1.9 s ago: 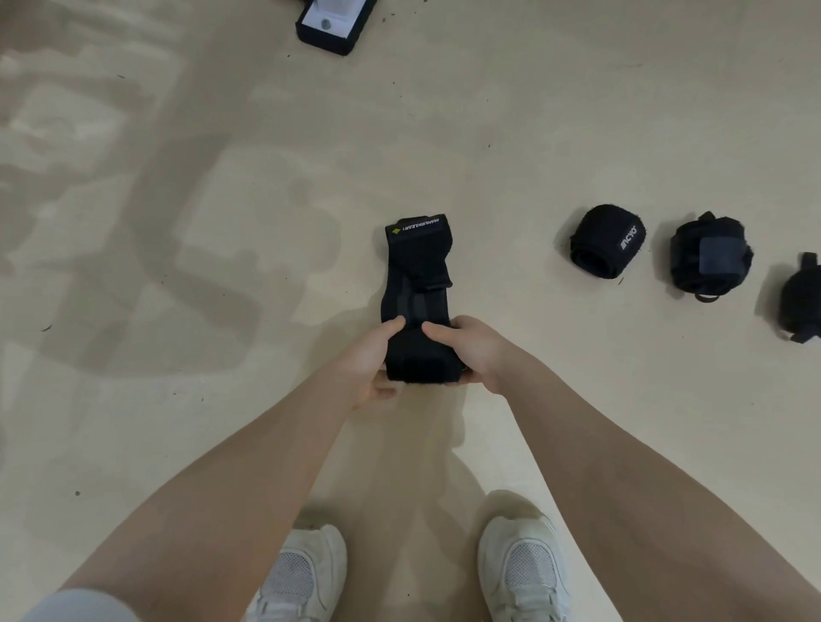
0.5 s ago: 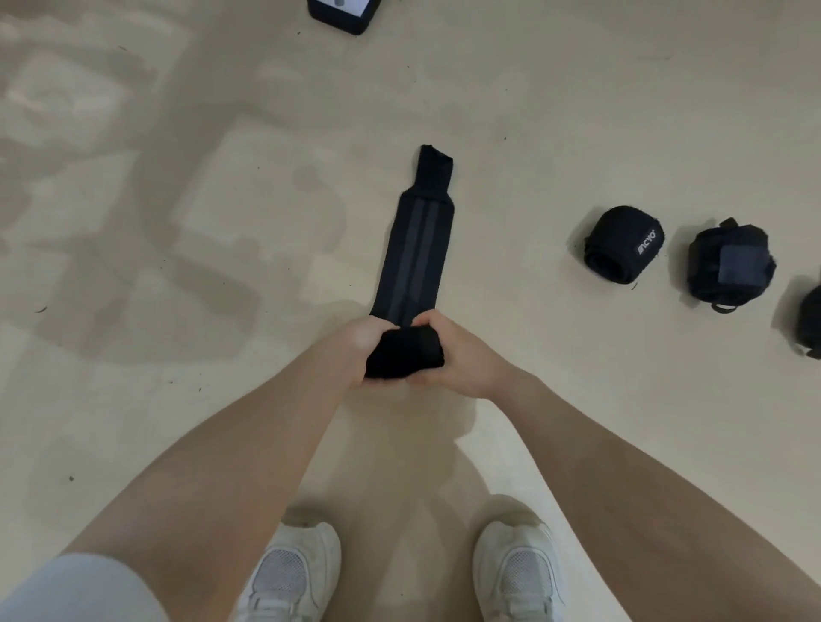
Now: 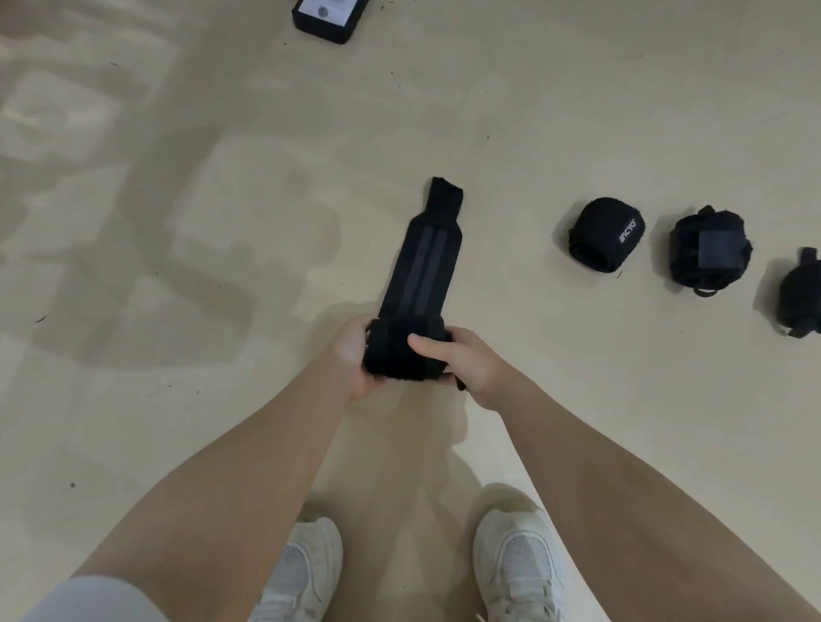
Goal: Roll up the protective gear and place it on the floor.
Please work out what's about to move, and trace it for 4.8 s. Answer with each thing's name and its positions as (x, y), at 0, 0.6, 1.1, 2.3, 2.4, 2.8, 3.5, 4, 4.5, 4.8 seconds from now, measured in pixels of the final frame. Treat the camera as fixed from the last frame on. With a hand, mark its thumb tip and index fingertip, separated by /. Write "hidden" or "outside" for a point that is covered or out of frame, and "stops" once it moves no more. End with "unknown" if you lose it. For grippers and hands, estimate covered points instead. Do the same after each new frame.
black wrist wrap with yellow diamond logo: (413, 314) (428, 321) (422, 311) (390, 264) (374, 265) (329, 242) (347, 230) (373, 266) (365, 193) (455, 125)
left hand: (387, 325)/(404, 327) (426, 311)/(427, 311) (407, 280)/(428, 285) (386, 234)/(383, 245) (375, 229)/(379, 248) (315, 207)/(354, 246) (350, 222)/(370, 205) (401, 291)/(393, 257) (336, 160)/(381, 165) (459, 90)/(438, 103)
right hand: (402, 338)/(402, 335) (438, 303)/(444, 319) (424, 283)/(429, 284) (408, 232)/(410, 233) (388, 241)/(383, 233) (359, 259)/(343, 180) (359, 199)/(352, 205) (413, 222)/(398, 264) (459, 107)/(388, 137) (523, 105)/(480, 81)

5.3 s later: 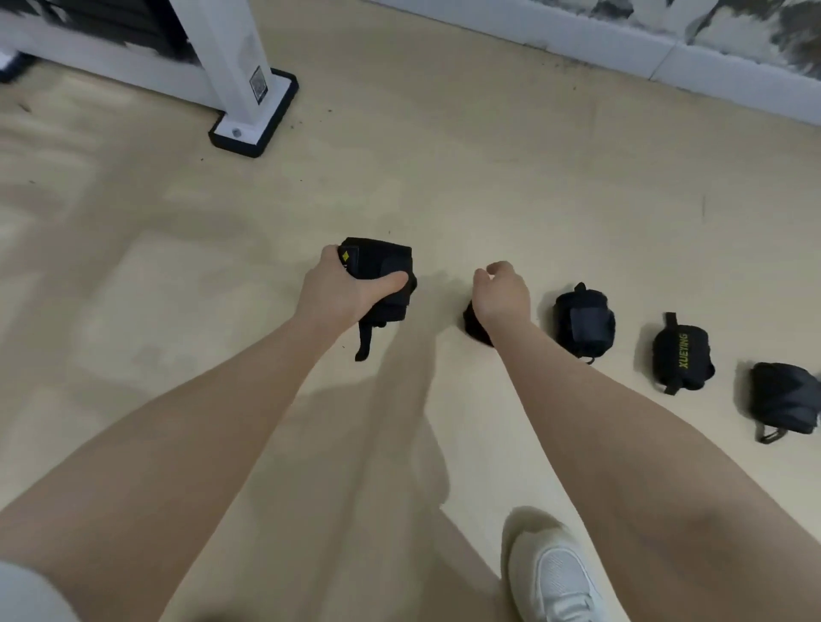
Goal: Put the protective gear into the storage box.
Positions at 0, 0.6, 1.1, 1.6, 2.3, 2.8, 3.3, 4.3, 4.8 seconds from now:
black wrist wrap with yellow diamond logo: (378, 276) (360, 240) hidden hidden hidden hidden hidden hidden hidden
black wrist wrap with white lettering: (476, 323) (455, 287) hidden hidden hidden hidden hidden hidden hidden
left hand: (410, 276)/(367, 257) (388, 240)/(348, 206) unknown
right hand: (483, 272)/(485, 273) (437, 290)/(477, 250) unknown

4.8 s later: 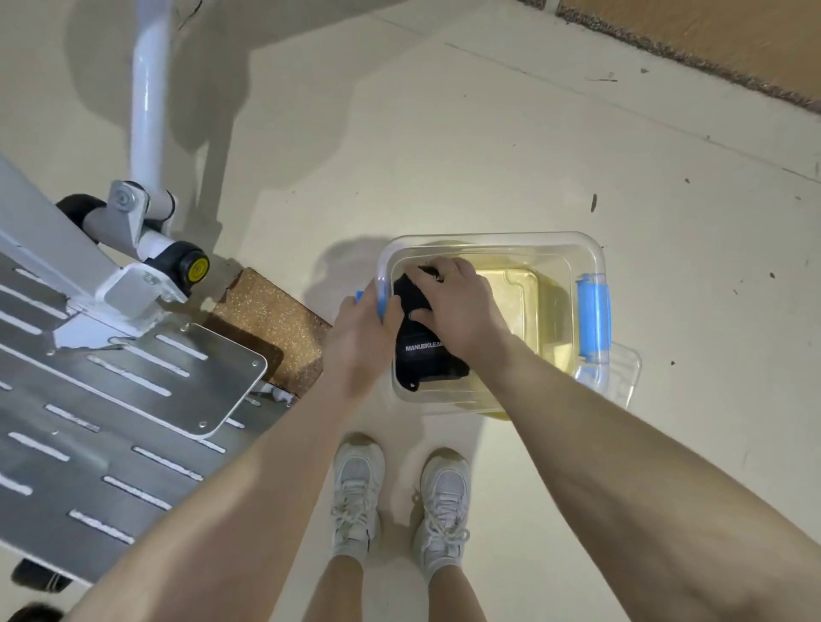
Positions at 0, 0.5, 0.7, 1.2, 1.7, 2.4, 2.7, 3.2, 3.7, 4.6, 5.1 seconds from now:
black wrist wrap with white lettering: (416, 289) (426, 293) (420, 294) (444, 299) stops
black wrist wrap with yellow lettering: outside outside outside outside outside outside outside outside outside outside (478, 615)
left hand: (390, 292)/(389, 309) (399, 285)/(386, 273) (397, 284)/(383, 267) (370, 280)/(340, 236) outside outside outside outside outside outside outside/(327, 616)
right hand: (414, 312)/(410, 265) (440, 308)/(436, 263) (437, 326)/(439, 284) (428, 281)/(428, 291) outside outside outside outside outside outside outside/(526, 574)

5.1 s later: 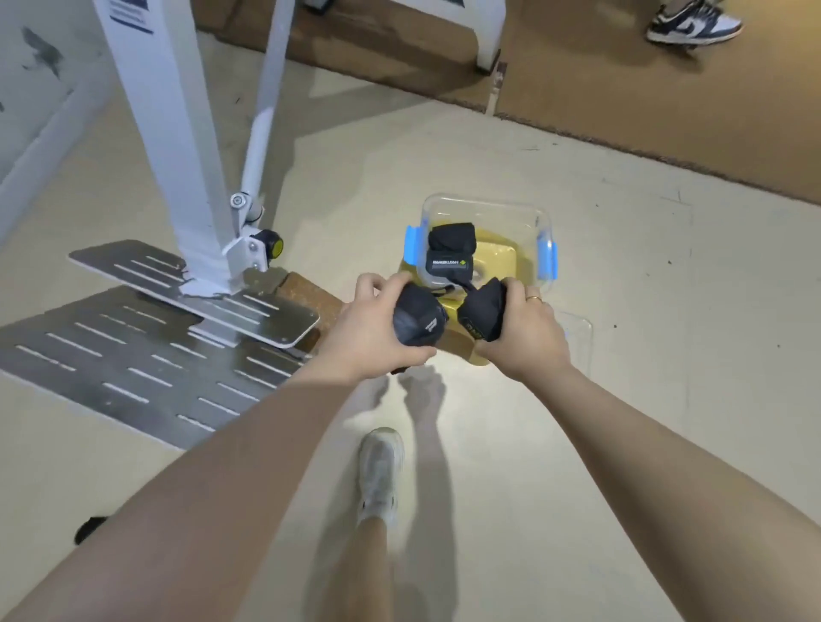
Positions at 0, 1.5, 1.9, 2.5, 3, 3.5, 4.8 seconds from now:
black wrist wrap with gray patch: (418, 315) (496, 268) (490, 274) (485, 278) (488, 271) stops
black wrist wrap with yellow lettering: (484, 309) (493, 236) (499, 243) (492, 246) stops
left hand: (437, 352)/(416, 279) (479, 247)/(480, 210) (481, 236)/(486, 217) (464, 253)/(476, 244) (459, 284)/(458, 230) (409, 243)/(402, 240) outside
right hand: (479, 338)/(504, 285) (516, 233)/(514, 218) (500, 279)/(487, 247) (493, 277)/(484, 259) (491, 260)/(485, 230) (427, 255)/(430, 248) (13, 613)/outside

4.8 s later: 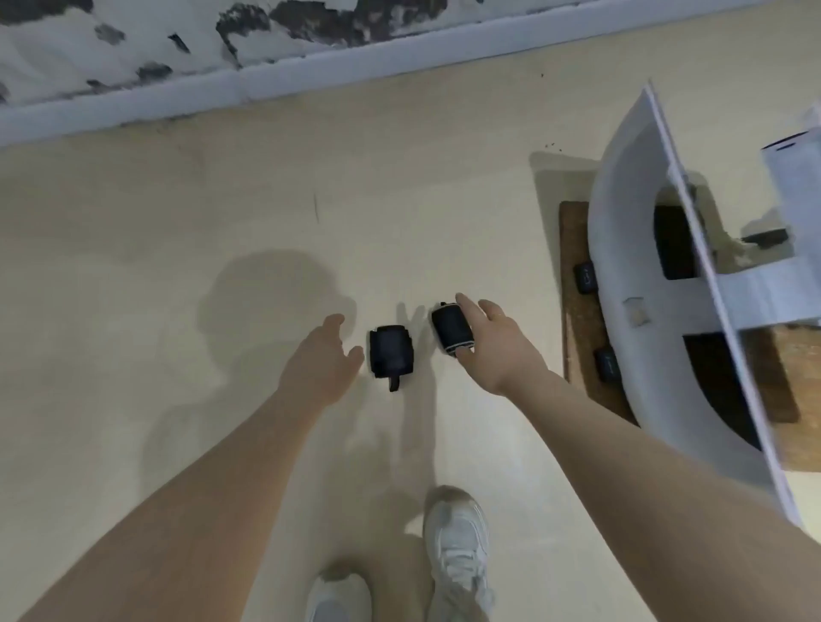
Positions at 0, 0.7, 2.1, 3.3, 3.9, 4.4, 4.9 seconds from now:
plain black wrist wrap: (391, 351) (400, 314) outside outside outside stops
black wrist wrap with gray striped edge: (452, 327) (461, 303) outside outside outside stops
left hand: (355, 346)/(339, 314) (416, 317)/(391, 294) outside outside outside outside outside
right hand: (464, 342)/(461, 289) (455, 321)/(480, 279) outside outside outside outside outside

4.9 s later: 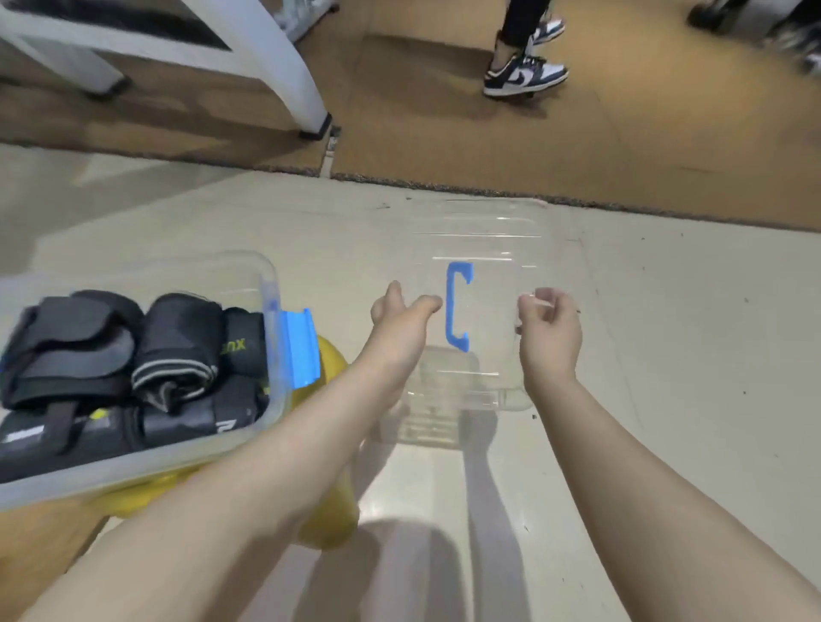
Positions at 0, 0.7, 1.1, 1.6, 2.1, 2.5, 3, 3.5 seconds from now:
clear lid with blue handle: (468, 305) (91, 325) (75, 363) (126, 361) (133, 366) (108, 371) (136, 356) (122, 358)
left hand: (429, 294)/(398, 280) outside outside outside outside outside outside (47, 409)/(91, 294)
right hand: (526, 297)/(530, 294) (106, 417)/(68, 373) outside/(60, 364) (240, 277)/(266, 271) (258, 294)/(276, 274) (234, 295)/(263, 315) (259, 292)/(281, 312) (134, 355)/(170, 262)

